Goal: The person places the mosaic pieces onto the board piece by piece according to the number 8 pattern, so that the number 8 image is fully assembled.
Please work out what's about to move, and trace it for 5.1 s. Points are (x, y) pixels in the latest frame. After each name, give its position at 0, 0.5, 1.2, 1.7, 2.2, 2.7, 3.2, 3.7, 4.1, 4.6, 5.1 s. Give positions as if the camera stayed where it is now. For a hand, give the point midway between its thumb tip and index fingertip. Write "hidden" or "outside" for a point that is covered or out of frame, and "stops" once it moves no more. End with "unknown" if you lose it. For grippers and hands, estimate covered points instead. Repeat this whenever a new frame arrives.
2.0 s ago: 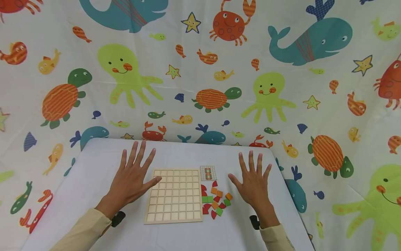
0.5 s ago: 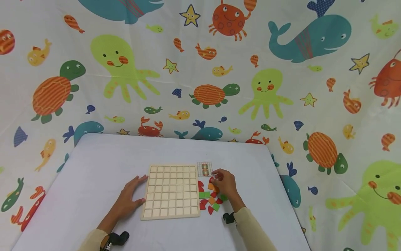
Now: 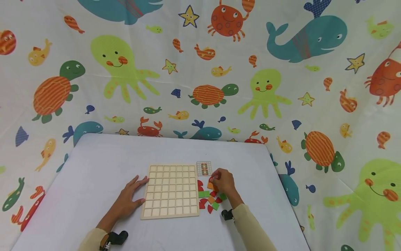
red quarter-circle tile: (211, 180) (212, 180) (211, 180) (199, 175) (177, 174) (166, 175) stops
right hand: (208, 179) (209, 179) (208, 180) (197, 174) (175, 173) (164, 173) (164, 175) (175, 175) (194, 179) (206, 187) (204, 187)

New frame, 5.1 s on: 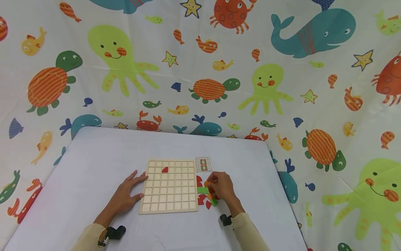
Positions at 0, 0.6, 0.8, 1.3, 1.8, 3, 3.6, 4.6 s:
orange square tile: (207, 184) (188, 172) (181, 170) (172, 170) stops
red quarter-circle tile: (199, 179) (199, 179) (199, 179) (199, 179) (199, 179) (199, 179) (200, 178) (179, 169)
right hand: (203, 183) (185, 171) (179, 169) (169, 169) (168, 169) (196, 176) (195, 177) (175, 168)

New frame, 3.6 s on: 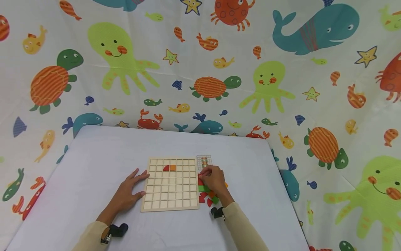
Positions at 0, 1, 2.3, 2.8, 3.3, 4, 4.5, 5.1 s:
red quarter-circle tile: (200, 176) (180, 167) stops
green square tile: (201, 189) (201, 189) (201, 189) (201, 189) (201, 189) (201, 189) (194, 178) (170, 171)
right hand: (196, 175) (176, 166) (191, 167) (199, 177) (200, 184) (200, 189) (191, 178) (168, 172)

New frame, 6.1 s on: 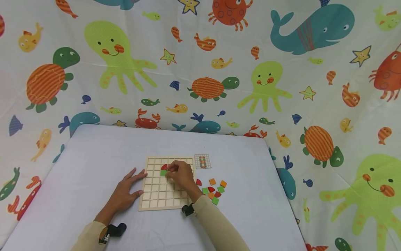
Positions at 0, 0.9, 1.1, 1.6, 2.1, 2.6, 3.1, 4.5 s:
green square tile: (206, 191) (206, 191) (206, 191) (205, 190) (201, 184) (188, 174) (177, 171) (177, 172)
right hand: (163, 173) (203, 182) (202, 187) (202, 190) (199, 183) (185, 173) (175, 170) (195, 177)

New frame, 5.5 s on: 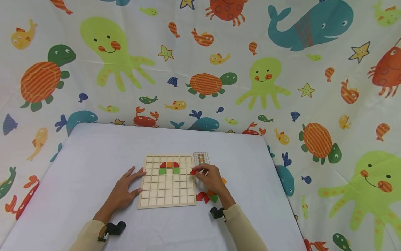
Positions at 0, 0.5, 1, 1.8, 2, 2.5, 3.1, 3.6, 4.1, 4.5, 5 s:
red quarter-circle tile: (194, 172) (182, 169) (167, 170) (168, 171) (166, 172) (161, 177) stops
right hand: (190, 172) (177, 171) (164, 171) (163, 170) (162, 173) (157, 178) (157, 178) (164, 174) (189, 173) (207, 177) (207, 182)

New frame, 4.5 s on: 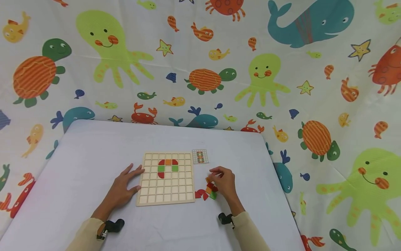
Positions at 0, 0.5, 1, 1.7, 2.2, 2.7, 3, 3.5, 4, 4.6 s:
orange square tile: (209, 179) (209, 179) (206, 178) (185, 172) (170, 173) (168, 175) stops
right hand: (205, 174) (205, 179) (204, 178) (182, 172) (167, 173) (165, 174) (166, 174) (182, 170) (203, 170) (205, 185)

